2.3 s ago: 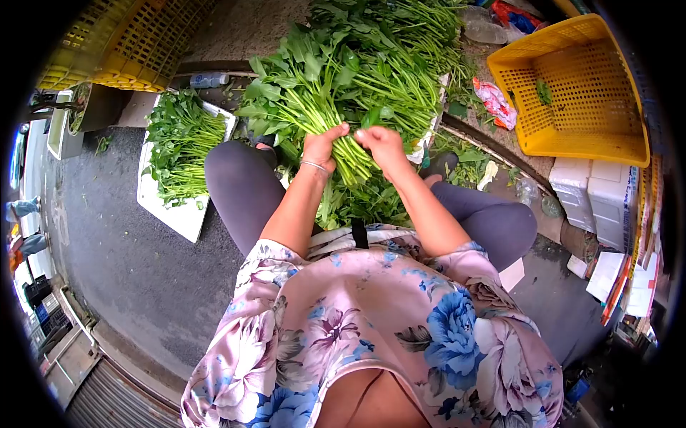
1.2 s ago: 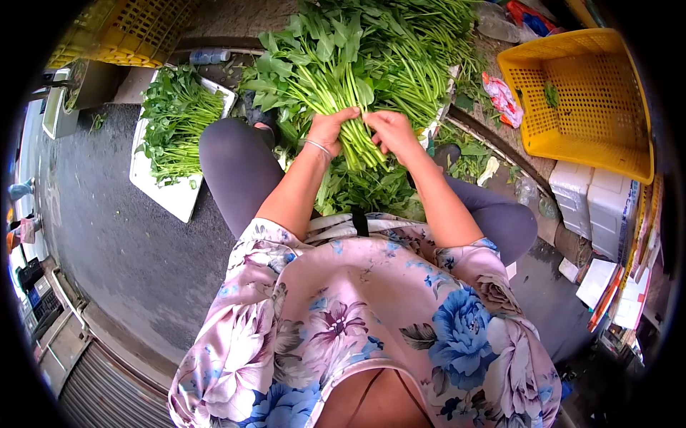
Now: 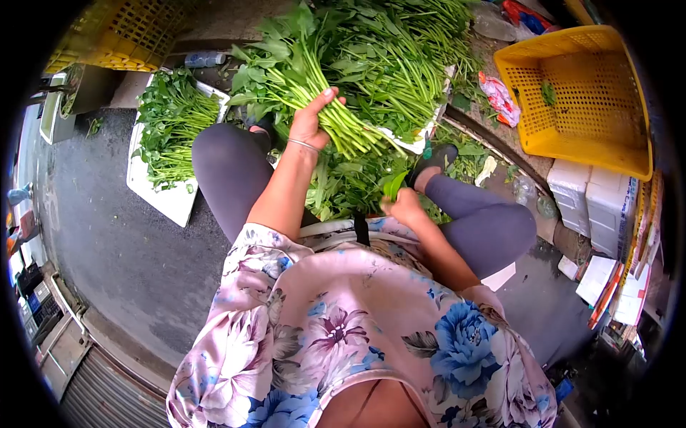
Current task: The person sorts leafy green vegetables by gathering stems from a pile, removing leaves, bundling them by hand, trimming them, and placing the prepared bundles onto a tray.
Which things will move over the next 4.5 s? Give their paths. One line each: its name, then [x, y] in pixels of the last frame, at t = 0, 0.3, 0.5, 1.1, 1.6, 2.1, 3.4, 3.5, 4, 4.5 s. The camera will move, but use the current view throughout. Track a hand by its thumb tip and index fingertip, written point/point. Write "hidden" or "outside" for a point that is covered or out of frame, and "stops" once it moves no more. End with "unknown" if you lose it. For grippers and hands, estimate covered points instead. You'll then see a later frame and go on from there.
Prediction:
thick bunch of water spinach: [311, 94] [317, 98] [314, 96] [340, 77] [355, 98] [449, 59] [516, 79] [517, 78] [529, 89] [463, 44]
small knife with teal handle: [426, 150] [426, 150] [426, 150] hidden hidden [479, 144] [498, 134] [494, 152] [472, 145] hidden
left hand: [330, 91]/[333, 90] [329, 95]/[334, 92] [335, 104]/[344, 94] [367, 137]/[367, 115] [365, 148]/[365, 130] [457, 80]/[443, 64] [520, 92]/[522, 94] [523, 87]/[523, 89] [533, 99]/[529, 93] [483, 95]/[477, 85]
right hand: [381, 201]/[382, 196] [401, 140]/[397, 128] [372, 133]/[363, 131] [396, 111]/[390, 111] [414, 107]/[440, 107] [463, 142]/[458, 144] [485, 138]/[480, 138] [482, 148]/[478, 149] [462, 150]/[456, 155] [409, 155]/[411, 155]

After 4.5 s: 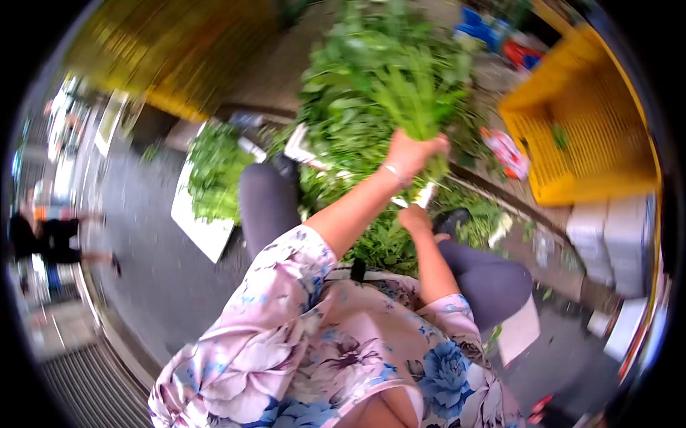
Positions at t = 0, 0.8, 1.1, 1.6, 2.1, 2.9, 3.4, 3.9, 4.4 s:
thick bunch of water spinach: [413, 102] [168, 184] [192, 180] [211, 174] stops
bunch of leafy water spinach stems: hidden hidden hidden hidden hidden [380, 143] [376, 145] [368, 143] [358, 128]
left hand: [445, 144]/[440, 136] [194, 173]/[195, 171] [215, 179]/[217, 177] [227, 191]/[230, 194] [208, 158]/[205, 153] [372, 147]/[374, 150] [379, 152]/[376, 155] [371, 141]/[375, 146] [363, 128]/[363, 132]
right hand: [405, 213]/[410, 214] [406, 213]/[407, 219] [405, 214]/[407, 220] [399, 215]/[408, 225] [425, 166]/[428, 170] [379, 167]/[385, 166] [381, 140]/[380, 146] [358, 204]/[361, 204] [415, 145]/[421, 147]

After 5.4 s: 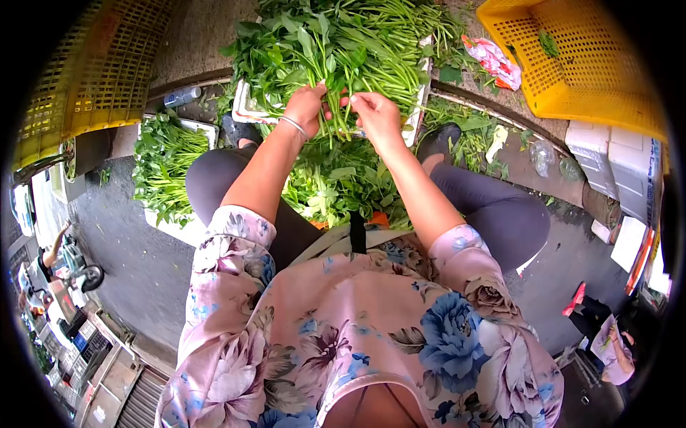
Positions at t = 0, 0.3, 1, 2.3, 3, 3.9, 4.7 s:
bunch of leafy water spinach stems: [319, 80] [320, 79] [314, 79] [300, 82] [292, 82] [312, 84] [305, 83]
left hand: [324, 83]/[334, 84] [336, 80]/[333, 87] [332, 91]/[337, 94] [320, 84]/[320, 90] [310, 87]/[312, 91] [336, 92]/[336, 90] [316, 93]/[324, 92]
right hand: [353, 99]/[352, 101] [348, 105]/[353, 103] [386, 77]/[397, 75] [332, 78]/[334, 85] [355, 143]/[373, 133] [350, 87]/[356, 96] [340, 153]/[359, 166]

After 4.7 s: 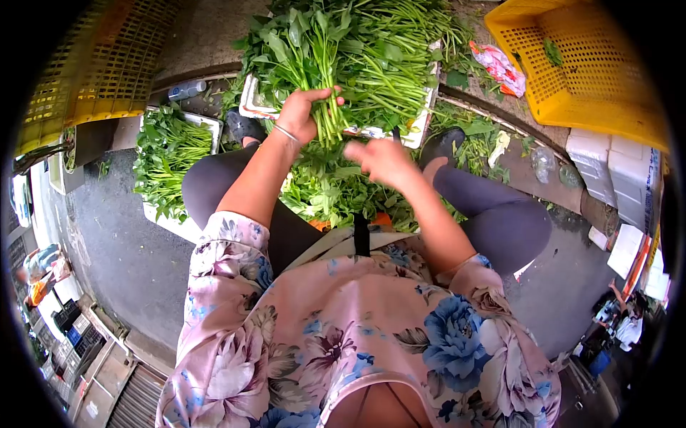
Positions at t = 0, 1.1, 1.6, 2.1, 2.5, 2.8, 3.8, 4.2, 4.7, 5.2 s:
bunch of leafy water spinach stems: [318, 80] [253, 66] [294, 80] [299, 84] [204, 70] [216, 93] [273, 86] [274, 85] [273, 88] [281, 86]
left hand: [329, 90]/[337, 90] [275, 63]/[280, 53] [328, 79]/[328, 81] [329, 104]/[324, 93] [245, 72]/[243, 56] [242, 81]/[236, 78] [307, 78]/[301, 75] [309, 90]/[309, 82] [294, 96]/[301, 85] [296, 106]/[307, 99]
right hand: [350, 152]/[368, 165] [397, 93]/[407, 86] [374, 105]/[377, 104] [339, 102]/[338, 106] [362, 39]/[369, 42] [352, 42]/[358, 40] [359, 106]/[365, 96] [344, 98]/[338, 109] [334, 103]/[326, 109] [312, 80]/[310, 82]

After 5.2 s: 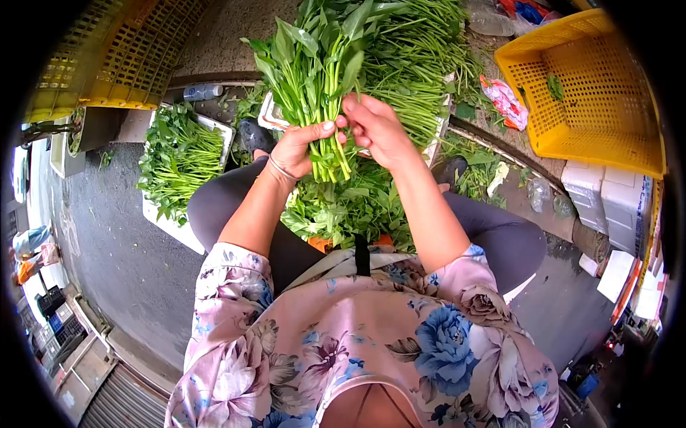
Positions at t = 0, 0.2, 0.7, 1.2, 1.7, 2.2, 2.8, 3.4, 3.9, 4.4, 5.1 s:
bunch of leafy water spinach stems: [316, 102] [319, 99] [319, 109] [273, 91] [279, 110] [261, 103] [294, 96] [316, 99] [285, 103] [273, 101] [268, 99]
left hand: [329, 124]/[339, 118] [333, 127]/[341, 113] [341, 134]/[342, 120] [308, 99]/[300, 91] [310, 112]/[314, 109] [293, 100]/[296, 99] [329, 93]/[329, 91] [346, 108]/[346, 99] [312, 101]/[316, 96] [300, 103]/[301, 96] [295, 101]/[296, 95]
right hand: [350, 101]/[344, 103] [348, 77]/[346, 82] [338, 125]/[337, 131] [385, 188]/[392, 186] [325, 119]/[325, 115] [357, 39]/[369, 35] [362, 99]/[362, 90] [347, 89]/[349, 102] [367, 181]/[375, 159] [352, 183]/[358, 185] [330, 99]/[332, 111]

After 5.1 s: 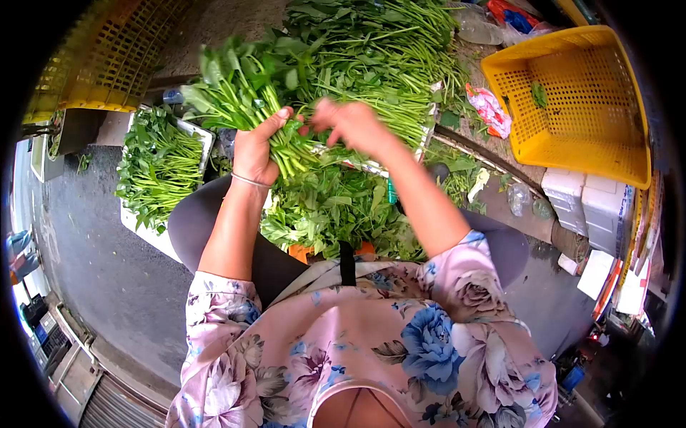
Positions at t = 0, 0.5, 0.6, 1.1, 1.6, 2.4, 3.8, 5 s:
bunch of leafy water spinach stems: [255, 109] [216, 115] [215, 116] [222, 115] [225, 106] [256, 88] [285, 155] [320, 160]
loose handful of water spinach: hidden [362, 31] [362, 31] [362, 31] [362, 31] [387, 2] [381, 119] [381, 119]
left hand: [283, 113]/[284, 105] [241, 105]/[248, 98] [240, 106]/[247, 98] [246, 109]/[254, 101] [256, 101]/[258, 95] [285, 83]/[289, 79] [326, 162]/[319, 149] [356, 177]/[351, 168]
right hand: [319, 110]/[320, 122] [391, 54]/[390, 46] [389, 43]/[395, 41] outside [413, 34]/[439, 7] [428, 13]/outside [388, 155]/[390, 146] [353, 192]/[358, 188]

